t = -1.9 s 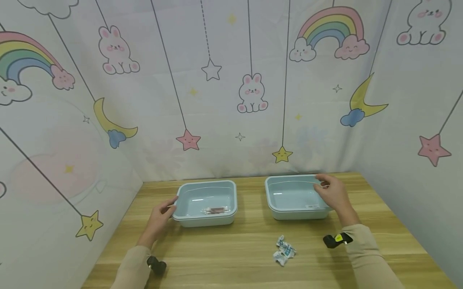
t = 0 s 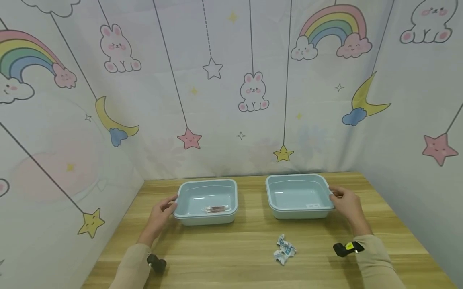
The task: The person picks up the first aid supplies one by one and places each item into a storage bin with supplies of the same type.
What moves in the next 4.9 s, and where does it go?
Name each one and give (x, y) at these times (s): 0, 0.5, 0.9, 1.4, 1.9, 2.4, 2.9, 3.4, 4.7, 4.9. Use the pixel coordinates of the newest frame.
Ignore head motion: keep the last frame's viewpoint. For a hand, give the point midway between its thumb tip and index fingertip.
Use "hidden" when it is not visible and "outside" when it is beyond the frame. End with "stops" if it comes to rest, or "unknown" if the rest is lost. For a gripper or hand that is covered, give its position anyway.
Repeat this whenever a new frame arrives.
left hand: (175, 198) (176, 193) (189, 192) (209, 199) (231, 210) (249, 222) (256, 229) (261, 236) (276, 246) (276, 249)

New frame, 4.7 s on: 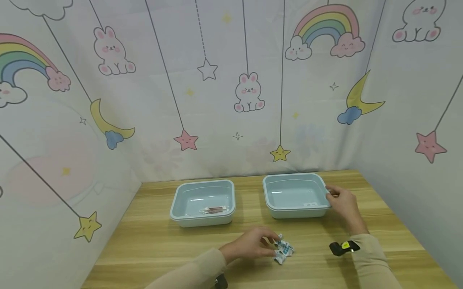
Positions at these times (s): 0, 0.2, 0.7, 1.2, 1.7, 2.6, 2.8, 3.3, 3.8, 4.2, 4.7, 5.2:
small white wrapped first aid packet: (279, 257) (279, 257) (279, 257) (278, 259) (277, 261) (275, 258) (275, 255) (276, 247) (275, 239) (275, 232) (273, 223) (272, 217)
left hand: (273, 246) (274, 249) (274, 254) (275, 256) (272, 257) (269, 254) (269, 251) (269, 243) (269, 236) (267, 229) (267, 221) (266, 216)

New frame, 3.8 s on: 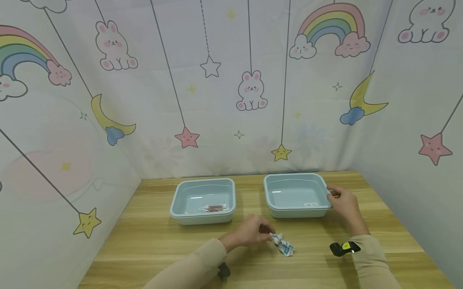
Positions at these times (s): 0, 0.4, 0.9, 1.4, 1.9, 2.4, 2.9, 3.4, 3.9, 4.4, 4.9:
small white wrapped first aid packet: (276, 238) (275, 232) (274, 222) (273, 217) (273, 212) (274, 209) (274, 207) (275, 204) (276, 203) (276, 201) (277, 199)
left hand: (269, 235) (268, 228) (267, 221) (266, 215) (267, 211) (268, 207) (269, 206) (270, 203) (270, 201) stops

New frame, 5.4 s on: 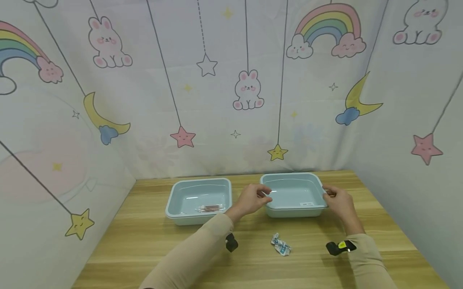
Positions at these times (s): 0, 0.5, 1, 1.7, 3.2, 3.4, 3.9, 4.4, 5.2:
left hand: (267, 195) (267, 196) (267, 203) (267, 210) (272, 227) (272, 230) (272, 237) (272, 240) (271, 241)

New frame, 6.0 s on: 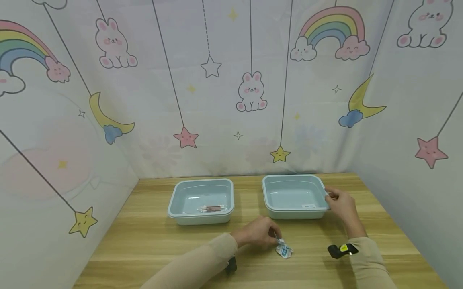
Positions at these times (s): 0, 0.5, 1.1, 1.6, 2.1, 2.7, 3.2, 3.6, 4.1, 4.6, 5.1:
small white and blue first aid packet: (280, 242) (281, 236) (283, 230) (282, 227) (282, 222) (282, 219) (283, 217) (282, 214) (280, 209) (281, 205) (280, 202)
left hand: (274, 238) (274, 234) (276, 228) (275, 225) (276, 221) (275, 218) (277, 216) (275, 213) (274, 208) (275, 204) (274, 201)

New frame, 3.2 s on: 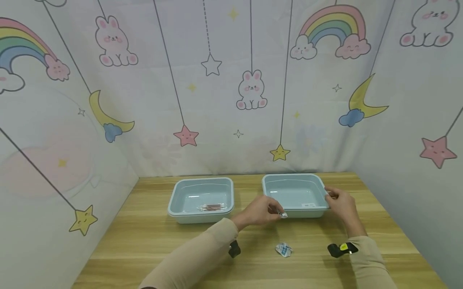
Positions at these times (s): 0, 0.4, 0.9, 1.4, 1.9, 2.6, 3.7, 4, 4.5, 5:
small white and blue first aid packet: (284, 215) (283, 212) (280, 207) (281, 203) (280, 200) hidden hidden hidden hidden hidden
left hand: (277, 214) (276, 211) (275, 206) (275, 202) (274, 199) (272, 198) (276, 206) (278, 211) (280, 219) (282, 229)

